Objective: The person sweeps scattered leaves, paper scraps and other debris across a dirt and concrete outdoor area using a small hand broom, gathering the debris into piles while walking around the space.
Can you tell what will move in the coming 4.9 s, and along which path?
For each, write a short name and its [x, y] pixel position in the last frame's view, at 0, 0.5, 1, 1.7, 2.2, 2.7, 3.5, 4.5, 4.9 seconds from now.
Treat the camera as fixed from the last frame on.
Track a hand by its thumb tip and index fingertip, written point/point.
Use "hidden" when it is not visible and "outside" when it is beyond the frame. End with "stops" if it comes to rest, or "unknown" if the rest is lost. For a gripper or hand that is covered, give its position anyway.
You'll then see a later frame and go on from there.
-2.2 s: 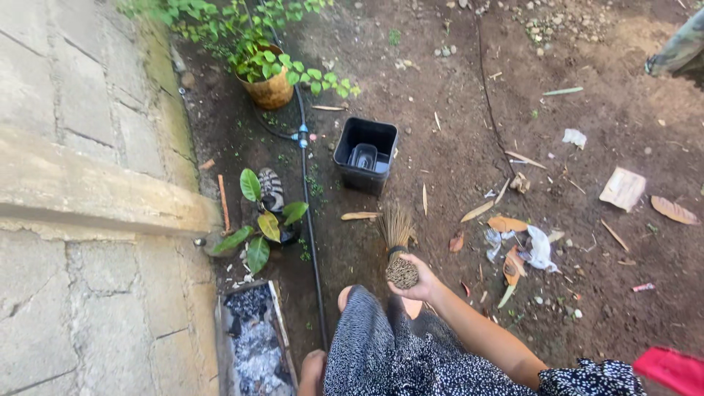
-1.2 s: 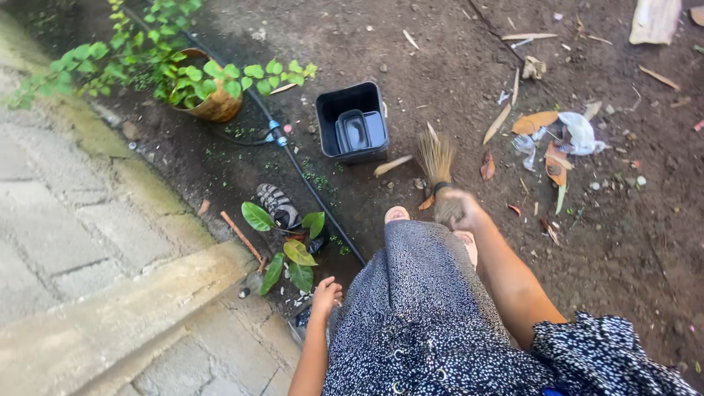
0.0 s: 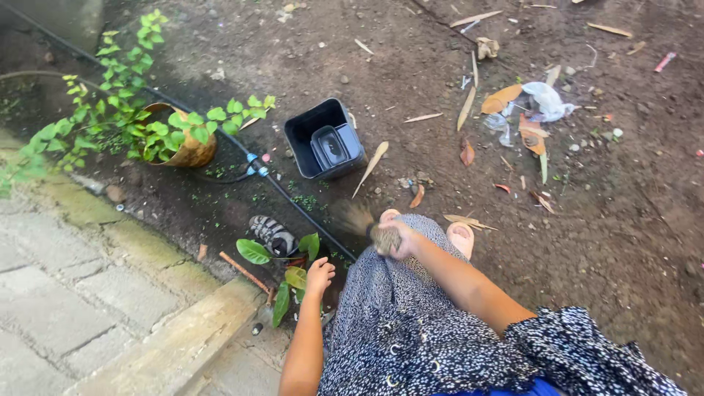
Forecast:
stick hand broom: [368, 227] [417, 205] [449, 212] [450, 186] [526, 243] [482, 185] [519, 187] [476, 118] [522, 194]
orange leaf: [502, 99] [502, 99] [502, 99] [502, 99] [502, 99] [502, 99] [502, 99] [491, 84] [469, 21]
left hand: [333, 258]/[330, 251] [335, 287]/[335, 292] [334, 239]/[334, 234] [333, 237]/[333, 230] [357, 208]/[357, 206] [396, 167]/[395, 161] [416, 157]/[415, 151] [372, 113]/[373, 110] [373, 105]/[375, 100]
right hand: [374, 219]/[370, 231] [432, 221]/[423, 231] [460, 255]/[464, 249] [454, 183]/[434, 186] [528, 279]/[507, 272] [476, 189]/[459, 193] [506, 184]/[493, 187] [466, 137]/[457, 138] [512, 217]/[494, 216]

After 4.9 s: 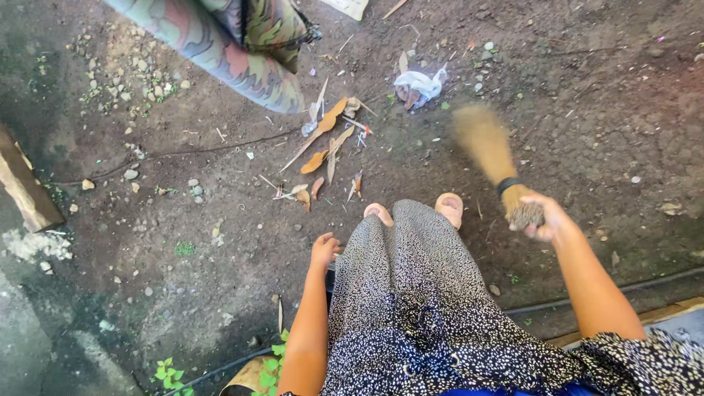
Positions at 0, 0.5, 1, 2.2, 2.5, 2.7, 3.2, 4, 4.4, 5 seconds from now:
stick hand broom: [497, 165] [358, 193] [398, 168] [486, 132] [422, 125] [367, 151] [510, 78] [482, 68] [336, 129] outside
crumpled white plastic bag: [420, 86] [420, 86] [420, 86] [420, 86] [420, 86] [329, 110] [312, 112] stops
left hand: [340, 234]/[335, 225] [348, 205]/[353, 215] [411, 187]/[407, 187] [508, 157]/[501, 164] [417, 150]/[430, 155] [391, 169]/[401, 173] [511, 89]/[520, 97] [483, 78]/[492, 91] [384, 122]/[394, 134] [436, 93]/[440, 98]
right hand: [513, 188]/[500, 197] [373, 203]/[366, 213] [417, 203]/[407, 214] [494, 174]/[486, 176] [408, 157]/[415, 155] [392, 175]/[389, 174] [491, 108]/[485, 114] [470, 97]/[465, 104] [387, 135]/[381, 139] [512, 15]/[500, 30]

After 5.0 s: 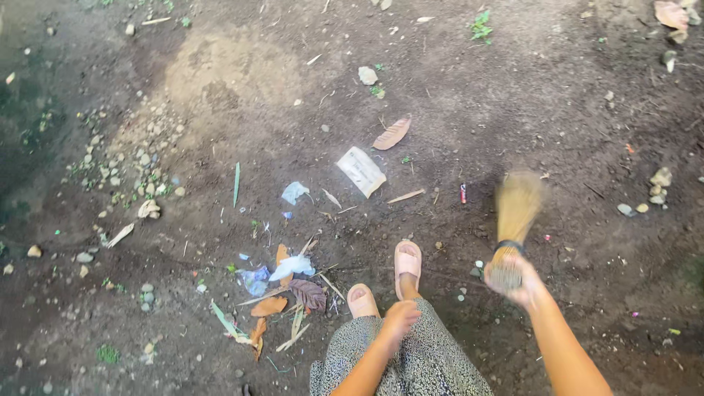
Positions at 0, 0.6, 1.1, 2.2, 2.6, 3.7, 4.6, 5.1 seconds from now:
stick hand broom: [514, 229] [368, 240] [402, 181] [334, 265] [453, 145] [381, 134] [380, 43] [321, 170]
rectangular paper scrap: [361, 172] [361, 172] [361, 172] [193, 304] [201, 315] stops
left hand: [416, 300]/[420, 297] [365, 295]/[359, 299] [383, 274]/[392, 277] [371, 267]/[391, 266] [360, 280]/[360, 286] [355, 264]/[360, 267] [349, 234]/[346, 238] [352, 146]/[365, 143]
right hand: [503, 254]/[490, 256] [426, 264]/[413, 279] [396, 210]/[403, 200] [389, 264]/[379, 262] [430, 159]/[428, 166] [372, 160]/[376, 163] [365, 70]/[366, 75] [360, 152]/[362, 164]

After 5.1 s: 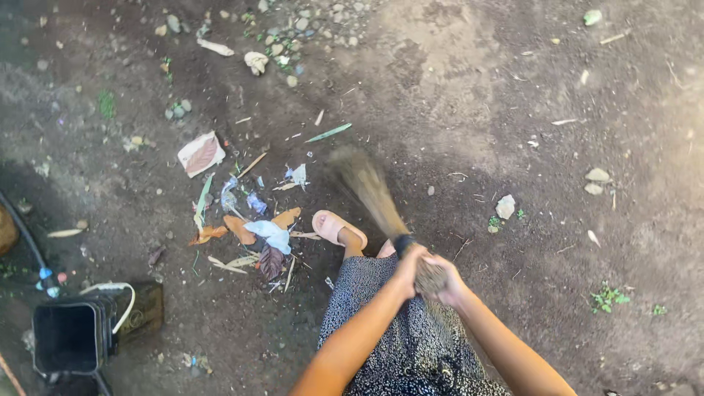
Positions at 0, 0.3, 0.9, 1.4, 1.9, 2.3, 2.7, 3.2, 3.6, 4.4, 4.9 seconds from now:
stick hand broom: [387, 218] [432, 231] [400, 198] [288, 184] [377, 139] [313, 129] [326, 54] [274, 74] [280, 29] [247, 185] [386, 278]
left hand: [425, 240]/[434, 248] [429, 237]/[432, 249] [419, 216]/[426, 225] [310, 189]/[322, 194] [379, 144]/[389, 151] [351, 145]/[369, 156] [324, 244]/[322, 243] [319, 254]/[320, 253] [337, 265]/[346, 270] [289, 175]/[305, 169] [363, 256]/[375, 245]
right hand: [424, 254]/[413, 256] [415, 242]/[405, 249] [409, 219]/[397, 229] [298, 193]/[292, 206] [369, 151]/[362, 161] [355, 129]/[351, 138] [317, 60]/[320, 70] [313, 68]/[317, 80] [268, 29]/[270, 48] [288, 170]/[283, 153] [352, 156]/[349, 160]

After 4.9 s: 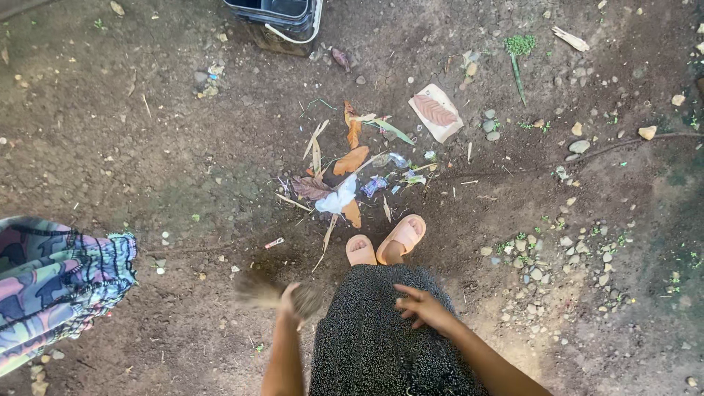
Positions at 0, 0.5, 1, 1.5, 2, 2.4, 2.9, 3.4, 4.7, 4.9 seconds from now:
stick hand broom: [277, 294] [354, 221] [318, 213] [316, 280] [397, 197] [322, 259] [444, 181] [368, 261] [372, 149] [295, 182]
crumpled white plastic bag: [338, 196] [404, 150] [414, 141] [414, 141] [414, 141] [414, 141] [432, 118] [460, 112] stops
left hand: [302, 277]/[310, 282] [347, 287]/[339, 252] [343, 212]/[351, 218] [329, 306]/[335, 310] [408, 214]/[411, 221] [344, 275]/[346, 275] [440, 207]/[446, 215] [390, 252]/[387, 250] [370, 183]/[369, 181] [311, 218]/[297, 200]
right hand: [398, 301]/[395, 284] [415, 280]/[414, 265] [435, 290]/[433, 276] [444, 271]/[441, 257] [440, 266]/[437, 254] [444, 266]/[443, 255] [446, 209]/[424, 218] [392, 255]/[378, 267] [432, 203]/[425, 202] [421, 204]/[415, 203]

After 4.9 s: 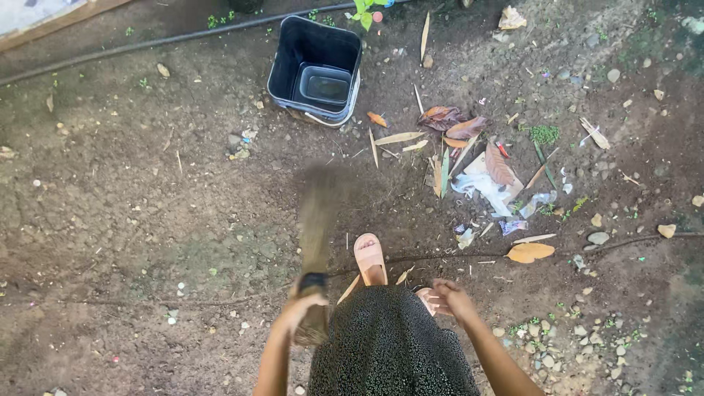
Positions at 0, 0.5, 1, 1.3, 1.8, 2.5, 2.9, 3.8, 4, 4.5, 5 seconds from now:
stick hand broom: [316, 253] [394, 192] [321, 281] [394, 242] [351, 233] [434, 133] [434, 125] [440, 80] [424, 113] [420, 151] [449, 166]
left hand: [329, 295]/[314, 267] [411, 212]/[405, 215] [340, 311]/[327, 305] [314, 312]/[300, 303] [327, 257]/[329, 269] [438, 168]/[423, 154] [451, 139]/[438, 145] [446, 106]/[431, 105] [453, 129]/[424, 136] [441, 179]/[414, 170] [454, 192]/[448, 196]
right hand: [436, 281]/[429, 276] [418, 258]/[407, 257] [326, 299]/[317, 319] [413, 244]/[403, 261] [353, 257]/[348, 264] [423, 167]/[430, 156] [436, 133]/[427, 134] [431, 102]/[440, 102] [440, 123]/[431, 126] [430, 177]/[430, 175] [433, 196]/[440, 192]

